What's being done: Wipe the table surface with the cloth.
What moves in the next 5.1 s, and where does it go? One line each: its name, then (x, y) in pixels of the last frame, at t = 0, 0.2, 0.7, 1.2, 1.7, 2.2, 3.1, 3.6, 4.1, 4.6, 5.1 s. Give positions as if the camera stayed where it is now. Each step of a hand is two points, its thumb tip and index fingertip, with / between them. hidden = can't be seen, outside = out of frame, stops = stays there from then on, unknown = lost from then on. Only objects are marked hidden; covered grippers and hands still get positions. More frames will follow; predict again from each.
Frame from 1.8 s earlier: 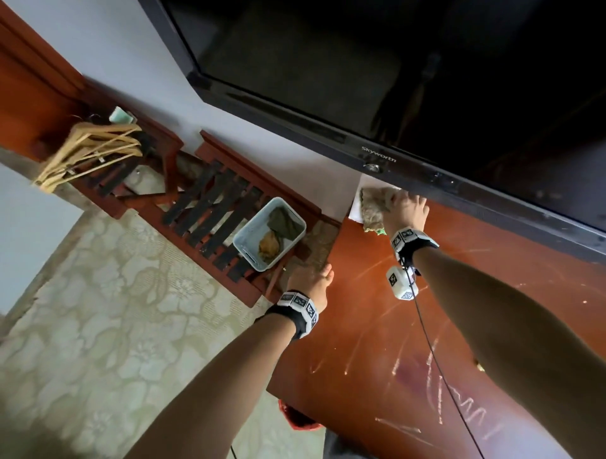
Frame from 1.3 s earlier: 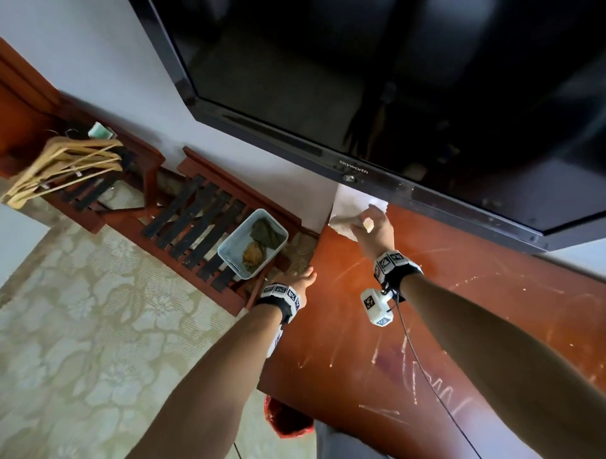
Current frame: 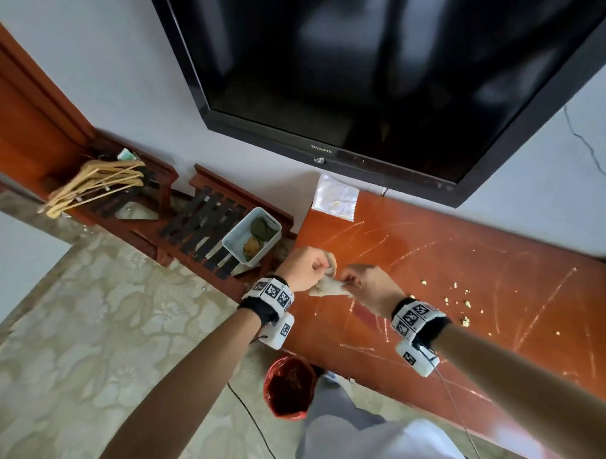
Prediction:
beige wiping cloth: (329, 281) (342, 307) (379, 390) (360, 354) (370, 259) (393, 204) (383, 207) (387, 210) (324, 213) (334, 192) (369, 202)
white scalloped cloth: (335, 197) (335, 197) (335, 197) (335, 197) (335, 197) (335, 197) (335, 197) (333, 199) (298, 183) (297, 193) (326, 186)
left hand: (324, 267)/(324, 274) (338, 291)/(341, 297) (369, 391)/(365, 370) (355, 328)/(363, 329) (282, 294)/(290, 272) (277, 283)/(295, 268) (314, 234)/(315, 232) (336, 204)/(338, 202) (291, 179)/(291, 180) (290, 178)/(288, 180) (326, 190)/(324, 191)
right hand: (342, 287)/(341, 284) (352, 306)/(351, 305) (385, 369)/(378, 355) (355, 355)/(354, 343) (373, 254)/(371, 251) (389, 211)/(378, 200) (375, 217)/(370, 204) (376, 221)/(375, 204) (313, 226)/(311, 211) (322, 207)/(318, 191) (357, 210)/(356, 197)

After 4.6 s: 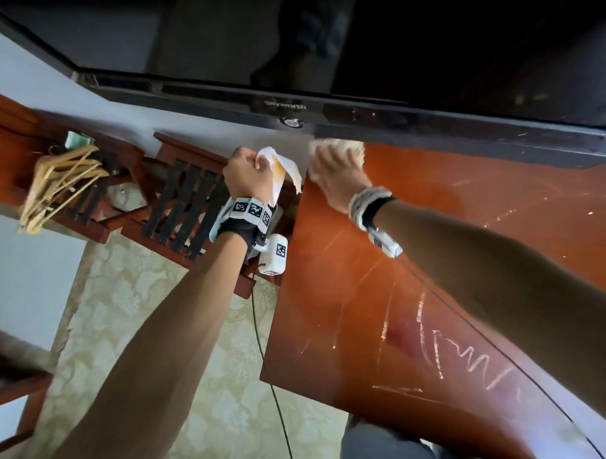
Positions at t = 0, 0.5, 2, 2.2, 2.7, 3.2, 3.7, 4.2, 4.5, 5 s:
beige wiping cloth: (337, 154) (396, 163) (386, 250) (399, 218) (343, 239) (295, 314) (285, 320) (330, 263) (322, 328) (393, 237)
white scalloped cloth: (279, 171) (322, 151) (349, 170) (354, 165) stops
left hand: (258, 155)/(257, 158) (320, 163)/(318, 163) (387, 154)/(380, 162) (328, 187)/(322, 162) (268, 320)/(271, 325) (261, 355)/(267, 351) (251, 363)/(262, 351) (266, 357)/(278, 325) (265, 360)/(280, 326) (326, 380)/(305, 308)
right hand: (322, 183)/(312, 157) (377, 180)/(374, 155) (377, 279)/(367, 252) (384, 244)/(377, 217) (335, 265)/(323, 242) (300, 347)/(281, 329) (282, 347)/(269, 326) (326, 283)/(311, 265) (326, 357)/(307, 337) (383, 259)/(370, 236)

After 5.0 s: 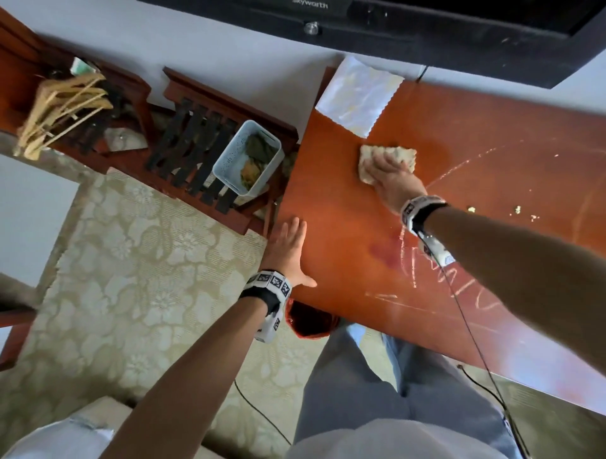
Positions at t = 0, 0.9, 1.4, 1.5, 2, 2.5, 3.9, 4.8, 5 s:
beige wiping cloth: (386, 163) (428, 171) (388, 283) (385, 310) (448, 143) (492, 171) outside outside outside
left hand: (314, 285)/(301, 223) (337, 278)/(334, 208) (338, 277)/(336, 207) (342, 274)/(340, 205) (386, 270)/(371, 202) (396, 259)/(400, 197) (505, 217)/(497, 188) (460, 203)/(448, 190) (463, 196)/(458, 176)
right hand: (376, 183)/(367, 162) (420, 193)/(407, 168) (402, 314)/(376, 303) (406, 343)/(382, 337) (457, 156)/(424, 141) (484, 191)/(467, 166) outside outside outside

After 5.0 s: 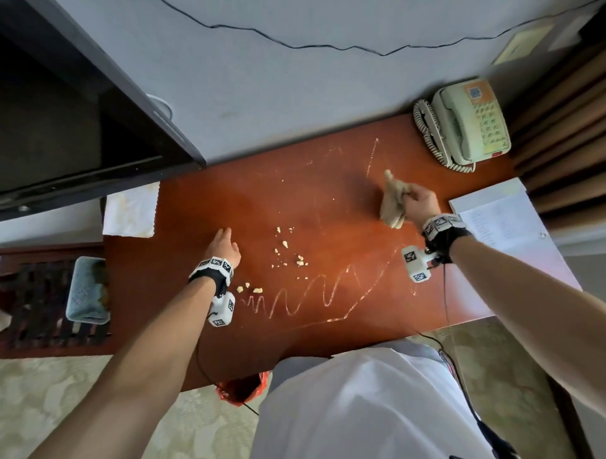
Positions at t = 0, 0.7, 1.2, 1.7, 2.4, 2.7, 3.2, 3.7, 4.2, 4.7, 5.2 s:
beige wiping cloth: (393, 201) (364, 175) (279, 218) (316, 155) (274, 256) (294, 227) (332, 233) (270, 272) (357, 263) (292, 290) (364, 294)
yellowish crumbs: (279, 260) (279, 260) (279, 260) (279, 260) (269, 279) (278, 283) (278, 283) (258, 300) stops
left hand: (232, 243)/(227, 229) (230, 249)/(232, 229) (228, 245)/(232, 229) (226, 247)/(232, 230) (227, 248)/(232, 230) (227, 247)/(231, 230) (202, 301)/(201, 276) (213, 350)/(197, 296) (208, 357)/(196, 296) (209, 360)/(197, 297) (216, 365)/(202, 307)
right hand: (407, 199)/(396, 192) (359, 196)/(351, 182) (289, 225)/(282, 224) (316, 172)/(303, 167) (287, 263)/(266, 262) (307, 229)/(298, 225) (334, 246)/(322, 239) (275, 275)/(273, 275) (358, 279)/(349, 269) (291, 303)/(285, 295) (376, 310)/(367, 297)

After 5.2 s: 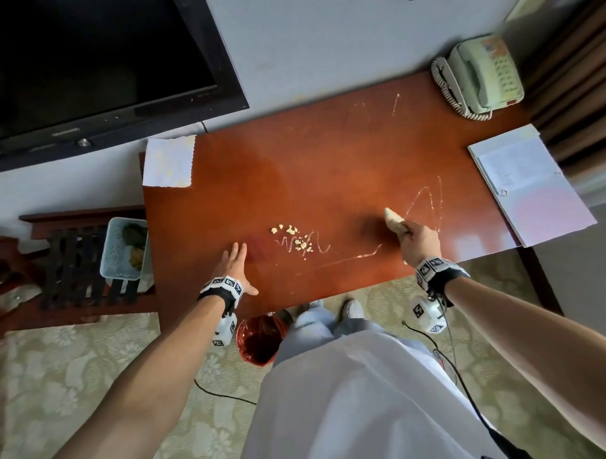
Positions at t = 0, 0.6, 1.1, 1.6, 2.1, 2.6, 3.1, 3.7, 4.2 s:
beige wiping cloth: (396, 222) (328, 244) (346, 211) (266, 212) (294, 239) (323, 218) (315, 230) (301, 249) (293, 264)
yellowish crumbs: (294, 238) (294, 238) (294, 238) (294, 240) (309, 256) (310, 256) (310, 256) (300, 269) (300, 282)
left hand: (256, 295)/(241, 245) (256, 310)/(232, 265) (253, 309)/(232, 258) (246, 312)/(232, 261) (262, 313)/(239, 271) (270, 321)/(244, 286) (264, 327)/(246, 286) (252, 325)/(246, 285) (251, 327)/(247, 286)
right hand: (408, 235)/(398, 227) (328, 256)/(321, 249) (342, 225)/(337, 211) (275, 212)/(263, 214) (308, 236)/(295, 241) (330, 224)/(322, 218) (324, 237)/(316, 235) (307, 261)/(301, 256) (303, 270)/(294, 264)

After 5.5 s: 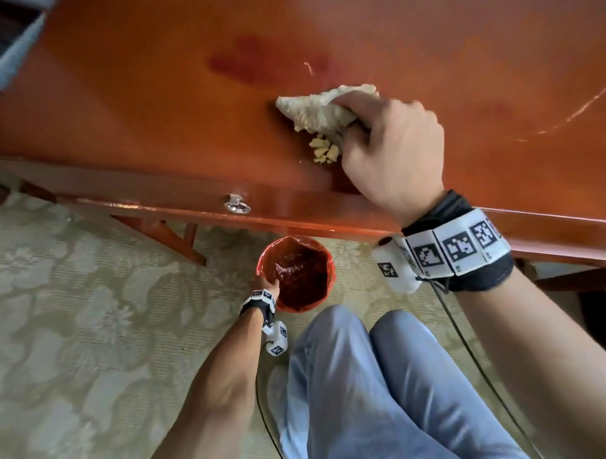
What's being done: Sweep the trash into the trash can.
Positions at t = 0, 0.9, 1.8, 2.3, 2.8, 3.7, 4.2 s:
beige wiping cloth: (324, 112) (330, 105) (343, 162) (342, 55) (311, 153) (328, 305) (325, 276)
trash can with red liner: (296, 274) (299, 305) (320, 280) (308, 287) (309, 278) (305, 296) (308, 304)
yellowish crumbs: (324, 150) (324, 150) (324, 150) (305, 263) (302, 241) (286, 269) (283, 284)
left hand: (276, 281)/(265, 278) (255, 313)/(254, 313) (279, 288)/(276, 282) (256, 312)/(259, 301) (257, 297)/(259, 287) (254, 325)/(261, 314) (254, 334)/(263, 320)
right hand: (359, 131)/(341, 101) (354, 122)/(337, 119) (386, 185)/(356, 160) (359, 69)/(335, 51) (344, 180)/(296, 159) (348, 298)/(317, 287) (360, 295)/(320, 276)

